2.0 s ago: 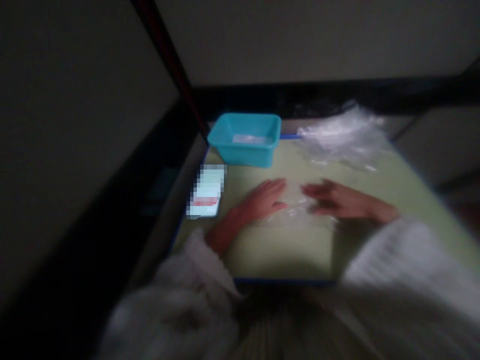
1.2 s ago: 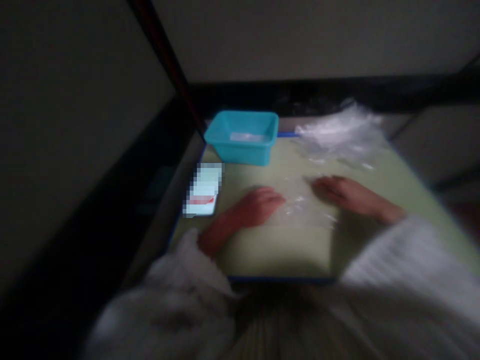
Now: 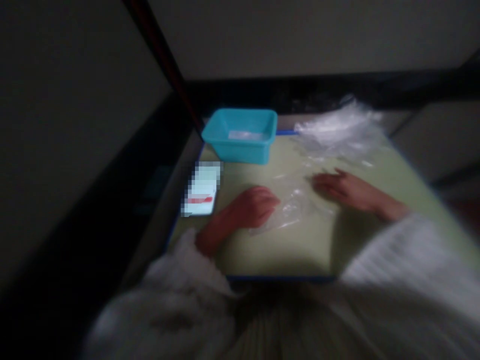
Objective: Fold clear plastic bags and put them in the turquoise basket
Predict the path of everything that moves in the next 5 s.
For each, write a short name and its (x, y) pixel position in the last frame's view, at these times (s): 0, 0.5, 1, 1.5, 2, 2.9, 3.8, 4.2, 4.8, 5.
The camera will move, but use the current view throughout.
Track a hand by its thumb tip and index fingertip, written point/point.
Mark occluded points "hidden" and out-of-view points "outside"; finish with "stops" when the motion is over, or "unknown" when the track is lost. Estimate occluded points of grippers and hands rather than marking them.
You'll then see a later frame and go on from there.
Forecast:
clear plastic bag: (291, 202) (290, 204) (287, 203) (287, 209) (288, 216) stops
left hand: (273, 209)/(279, 210) (277, 219)/(285, 218) (288, 236)/(298, 231) (297, 254)/(306, 251) (264, 190)/(270, 185) (267, 193)/(273, 185) (280, 208)/(284, 186) (282, 224)/(288, 197) (284, 226)/(291, 199) (284, 227)/(291, 201)
right hand: (323, 190)/(310, 186) (319, 187)/(305, 176) (308, 186)/(296, 173) (297, 195)/(283, 178) (334, 196)/(315, 196) (305, 192)/(295, 176) (291, 193)/(282, 174) (300, 206)/(286, 186) (300, 207)/(292, 180) (299, 207)/(291, 180)

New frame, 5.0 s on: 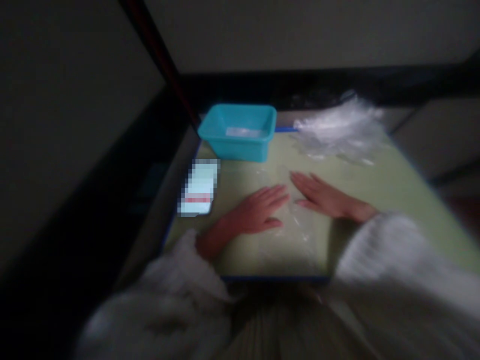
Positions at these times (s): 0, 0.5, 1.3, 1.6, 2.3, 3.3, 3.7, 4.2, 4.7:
left hand: (283, 226)/(290, 200) (298, 252)/(310, 216) (302, 268)/(316, 234) (303, 269)/(315, 234) (258, 171)/(288, 193) (261, 175)/(287, 198) (257, 172)/(286, 196) (260, 176)/(286, 201) (257, 176)/(282, 203)
right hand: (298, 206)/(290, 178) (308, 190)/(297, 170) (289, 199)/(269, 195) (291, 197)/(270, 191) (311, 191)/(289, 193) (303, 205)/(298, 217) (306, 189)/(305, 206) (299, 209)/(301, 222) (321, 271)/(324, 278)

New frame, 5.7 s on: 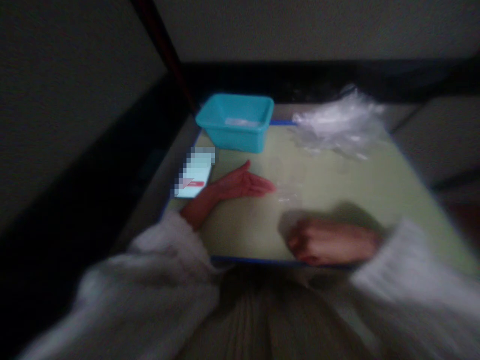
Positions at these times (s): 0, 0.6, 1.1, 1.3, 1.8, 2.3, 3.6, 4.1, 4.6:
clear plastic bag: (277, 205) (277, 205) (277, 195) (280, 184) (278, 181) (278, 183) (278, 179) stops
left hand: (250, 162)/(271, 186) (252, 162)/(273, 186) (251, 162)/(273, 188) (251, 160)/(270, 186) (260, 174)/(277, 176) (258, 172)/(275, 173) (262, 174)/(264, 161) (262, 180)/(264, 163) (262, 184)/(265, 170)
right hand: (299, 262)/(309, 268) (305, 239)/(299, 246) (300, 192)/(304, 192) (304, 168)/(304, 167) (301, 184)/(301, 167) (296, 197)/(290, 171) (302, 181)/(294, 178) (302, 183)/(297, 180) (294, 185)/(293, 173)

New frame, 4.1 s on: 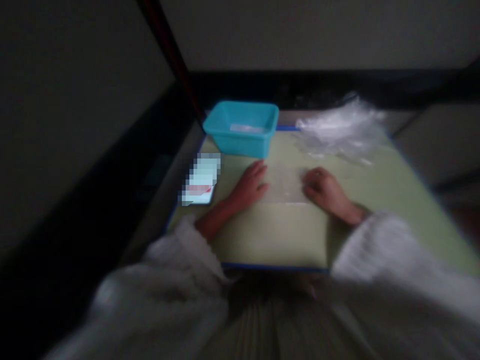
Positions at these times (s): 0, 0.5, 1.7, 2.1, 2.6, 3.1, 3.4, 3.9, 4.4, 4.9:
left hand: (267, 185)/(268, 168) (267, 189)/(269, 175) (272, 197)/(279, 179) (269, 198)/(272, 177) (259, 201)/(262, 173) (267, 207)/(263, 200) (268, 208)/(265, 199) stops
right hand: (307, 188)/(302, 184) (300, 190)/(297, 178) (294, 197)/(291, 173) (298, 198)/(299, 170) (310, 201)/(304, 181) (310, 207)/(311, 210) (310, 207)/(310, 208) (311, 204)/(311, 207) (309, 204)/(308, 208) (310, 203)/(308, 204)

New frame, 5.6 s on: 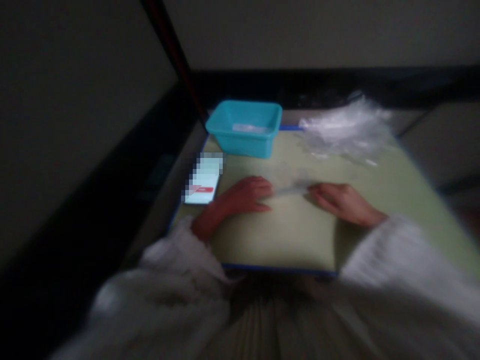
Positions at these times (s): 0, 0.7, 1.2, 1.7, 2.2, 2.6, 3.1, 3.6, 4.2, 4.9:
clear plastic bag: (289, 183) (294, 191) (288, 203) (288, 203) (288, 204) (288, 203) (288, 202) (287, 202) (288, 198) (287, 197)
left hand: (270, 210)/(272, 198) (271, 193)/(267, 196) (271, 185)/(266, 183) (265, 192)/(260, 164) (255, 176)/(257, 164) (263, 188)/(271, 173) stops
right hand: (315, 199)/(310, 196) (324, 185)/(327, 189) (308, 183)/(313, 185) (316, 203)/(309, 185) (313, 216)/(296, 179) (314, 213)/(298, 175) (309, 221)/(295, 175) unknown

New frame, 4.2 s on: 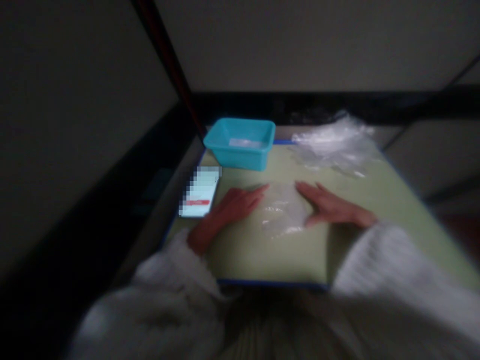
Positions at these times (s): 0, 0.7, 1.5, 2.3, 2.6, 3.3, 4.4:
left hand: (261, 201)/(266, 187) (261, 201)/(266, 187) (299, 222)/(290, 193) (279, 228)/(275, 193) (279, 228)/(275, 193) (278, 218)/(276, 186) (247, 210)/(255, 196)

